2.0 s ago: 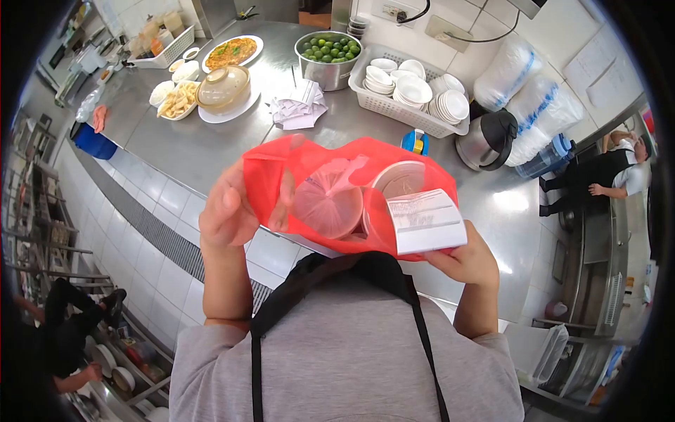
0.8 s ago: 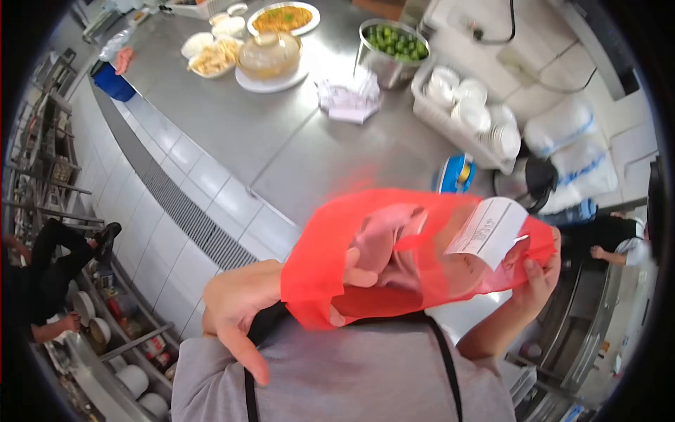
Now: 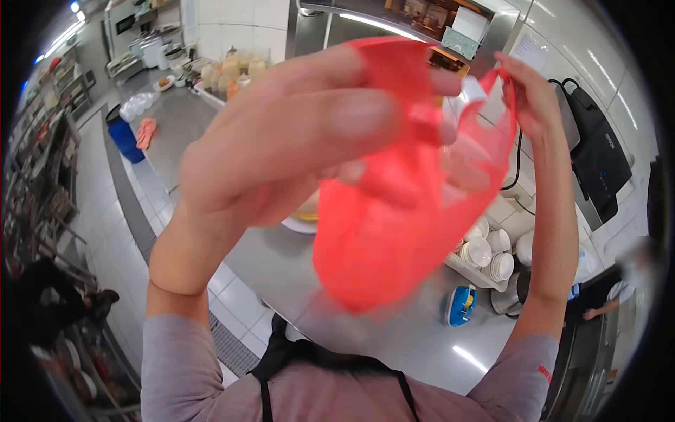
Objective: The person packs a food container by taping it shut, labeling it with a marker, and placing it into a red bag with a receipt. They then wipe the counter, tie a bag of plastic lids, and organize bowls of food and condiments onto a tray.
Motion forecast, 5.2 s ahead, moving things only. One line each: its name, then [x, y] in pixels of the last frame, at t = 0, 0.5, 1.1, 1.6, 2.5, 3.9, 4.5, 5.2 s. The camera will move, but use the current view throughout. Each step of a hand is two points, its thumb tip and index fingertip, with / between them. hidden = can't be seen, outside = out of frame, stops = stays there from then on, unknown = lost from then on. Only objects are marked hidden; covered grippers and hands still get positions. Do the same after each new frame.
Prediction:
red takeout bag: [406, 195] [389, 118] [381, 140] [391, 145] stops
pink cloth: [146, 132] [146, 132] [146, 132] [146, 132] [146, 132] [166, 147] [149, 140] [168, 133]
wooden clothespin: hidden hidden hidden hidden hidden [174, 172] [162, 188] [270, 115]
left hand: [363, 97]/[422, 73] [392, 125]/[399, 114] [397, 125]/[383, 114] [217, 215]/[226, 207] [135, 214]/[140, 212] [162, 172]/[167, 173] [145, 182]/[144, 184] [180, 135]/[181, 123]
right hand: [507, 69]/[496, 62] [419, 58]/[413, 55] [403, 79]/[404, 76] [320, 188]/[318, 182] [149, 136]/[153, 131] [169, 141]/[172, 132] [154, 142]/[157, 130] [261, 104]/[265, 102]

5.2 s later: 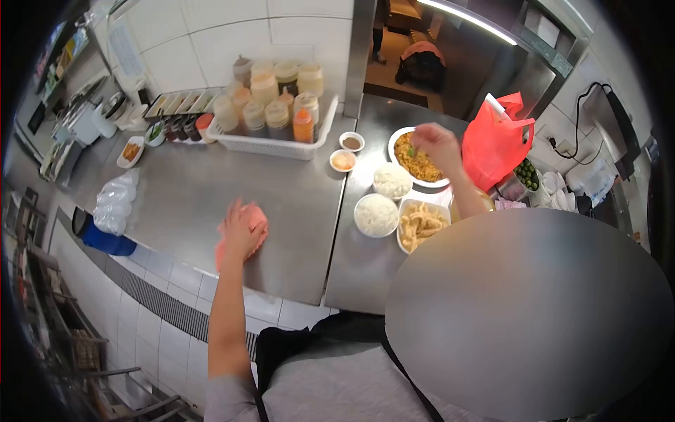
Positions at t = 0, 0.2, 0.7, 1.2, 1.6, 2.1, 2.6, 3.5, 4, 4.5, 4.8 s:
pink cloth: [245, 232] [245, 225] [252, 218] [200, 327] [183, 295] [279, 228] [290, 210] [275, 208] [188, 189] stops
clear bag of plastic lids: [116, 202] [116, 202] [116, 202] [116, 202] [116, 202] [116, 202] [114, 206] [193, 219] [157, 201] [151, 199] [148, 206]
wooden clothespin: [412, 149] [449, 124] [441, 136] [437, 135] [434, 134] [434, 134] hidden hidden hidden hidden hidden
left hand: [259, 221]/[247, 204] [259, 214]/[246, 200] [257, 212]/[248, 200] [182, 312]/[185, 309] [173, 299]/[178, 282] [125, 231]/[111, 216] [124, 227]/[118, 217] [150, 211]/[152, 210] [130, 201]/[131, 192] [130, 183]/[132, 168] [132, 181]/[133, 172]
right hand: [412, 142]/[412, 137] [447, 114]/[451, 112] [443, 121]/[446, 125] [399, 119]/[391, 113] [195, 293]/[182, 272] [259, 222]/[269, 204] [266, 205]/[271, 187] [251, 199]/[253, 192] [145, 193]/[139, 178] [139, 178]/[138, 167] [135, 162]/[140, 160]

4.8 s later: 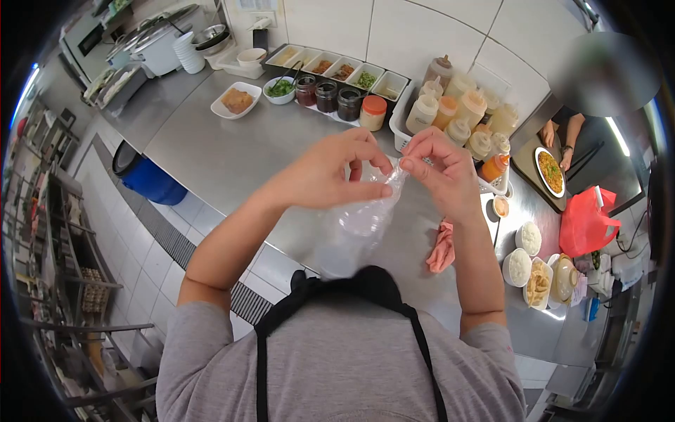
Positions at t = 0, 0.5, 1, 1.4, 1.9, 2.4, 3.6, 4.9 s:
clear bag of plastic lids: [361, 222] [352, 218] [351, 216] [342, 223] [337, 235] [335, 242] [342, 230] [340, 236]
left hand: [380, 190]/[382, 174] [376, 153]/[376, 156] [375, 154]/[379, 153] [358, 160]/[365, 161] [346, 192]/[355, 181] [334, 207]/[330, 202] [327, 181]/[339, 174] [324, 200]/[334, 198]
right hand: [404, 166]/[409, 165] [387, 173]/[386, 161] [387, 187]/[383, 170] [387, 199]/[391, 188] [377, 194]/[378, 183] [358, 204]/[360, 197] [364, 182]/[367, 181] [358, 188]/[356, 187]

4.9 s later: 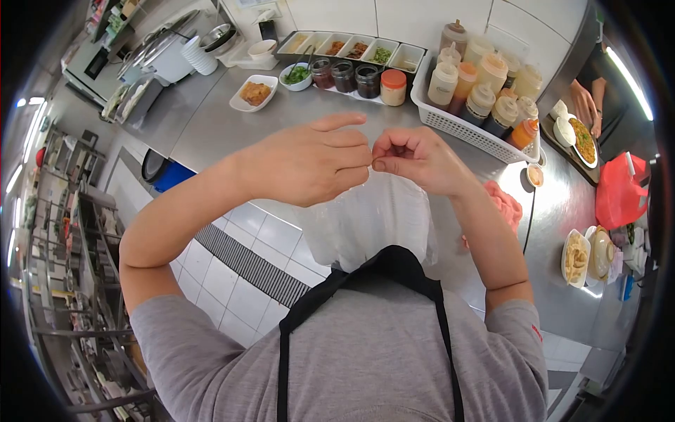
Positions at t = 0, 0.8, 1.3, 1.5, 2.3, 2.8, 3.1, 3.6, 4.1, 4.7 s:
clear bag of plastic lids: [369, 216] [372, 217] [374, 216] [374, 215] [373, 215] [371, 218] [356, 220] [355, 217] [367, 197] [377, 190]
left hand: [344, 179]/[354, 176] [341, 192]/[354, 188] [346, 191]/[353, 186] [342, 193]/[348, 189] [340, 198]/[352, 191] [337, 203]/[349, 195] [343, 192]/[350, 186] [335, 187]/[342, 181] [314, 198]/[318, 191] [347, 183]/[327, 156]
right hand: [379, 164]/[377, 163] [379, 168]/[378, 166] [380, 160]/[380, 158] [381, 163]/[380, 161] [381, 163]/[380, 161] [383, 170]/[383, 162] [374, 192]/[372, 180] [368, 182]/[368, 177] [385, 168]/[387, 164] [423, 151]/[424, 151]

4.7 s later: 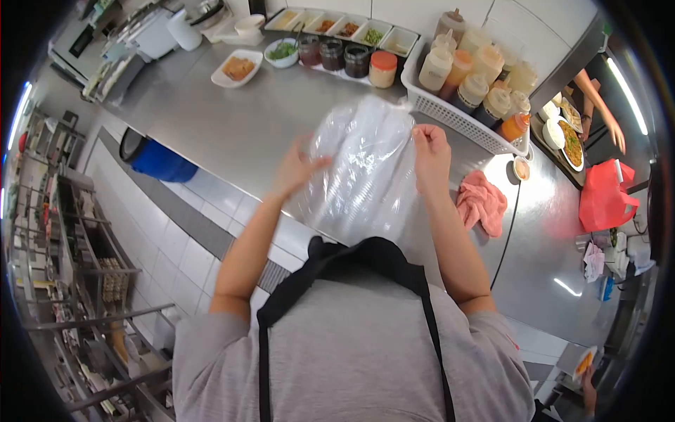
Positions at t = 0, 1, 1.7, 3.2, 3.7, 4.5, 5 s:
pink cloth: [481, 202] [481, 202] [481, 202] [479, 224] [470, 208] [457, 241] [464, 223]
clear bag of plastic lids: [361, 171] [340, 170] [343, 176] stops
square white bowl of orange food: [583, 363] [583, 363] [583, 363] [590, 321] [554, 329] [519, 210] [503, 219]
left hand: [330, 162]/[310, 134] [384, 197]/[380, 193] [410, 247]/[418, 237] [504, 237]/[506, 217] [487, 195]/[484, 192] [474, 207]/[483, 213] [497, 195]/[504, 202]
right hand: [413, 134]/[413, 134] [392, 198]/[394, 190] [472, 288]/[464, 289] [587, 315]/[585, 310] [540, 346]/[537, 339] [516, 245]/[520, 228] [511, 254]/[508, 237]

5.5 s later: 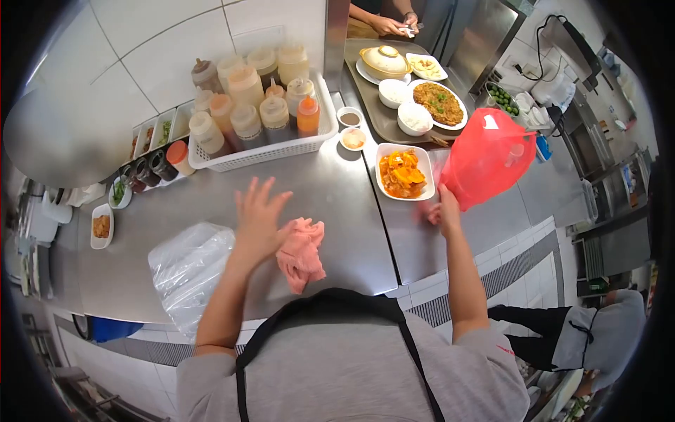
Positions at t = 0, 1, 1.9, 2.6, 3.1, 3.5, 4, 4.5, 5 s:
red takeout bag: [487, 157] [487, 157] [487, 157] [485, 151] [487, 153] [521, 153] stops
white paper order slip: hidden outside [407, 213] [522, 130] [508, 140] hidden hidden hidden hidden
small white sauce dish: hidden hidden hidden hidden [545, 116] [526, 113] [525, 97] [491, 115] [490, 114]
left hand: [289, 224]/[286, 196] outside [397, 230]/[398, 227] [470, 204]/[448, 187] [490, 210]/[476, 184] [516, 216]/[515, 195] [517, 95]/[510, 94] [484, 114]/[481, 112] [483, 112]/[480, 112]
right hand: [441, 194]/[434, 195] [422, 214]/[424, 224] [423, 215]/[431, 209] [528, 128]/[530, 125] [539, 118]/[539, 117] [526, 109]/[525, 108] [531, 106]/[530, 99] [502, 101]/[501, 95] [508, 95]/[506, 92]

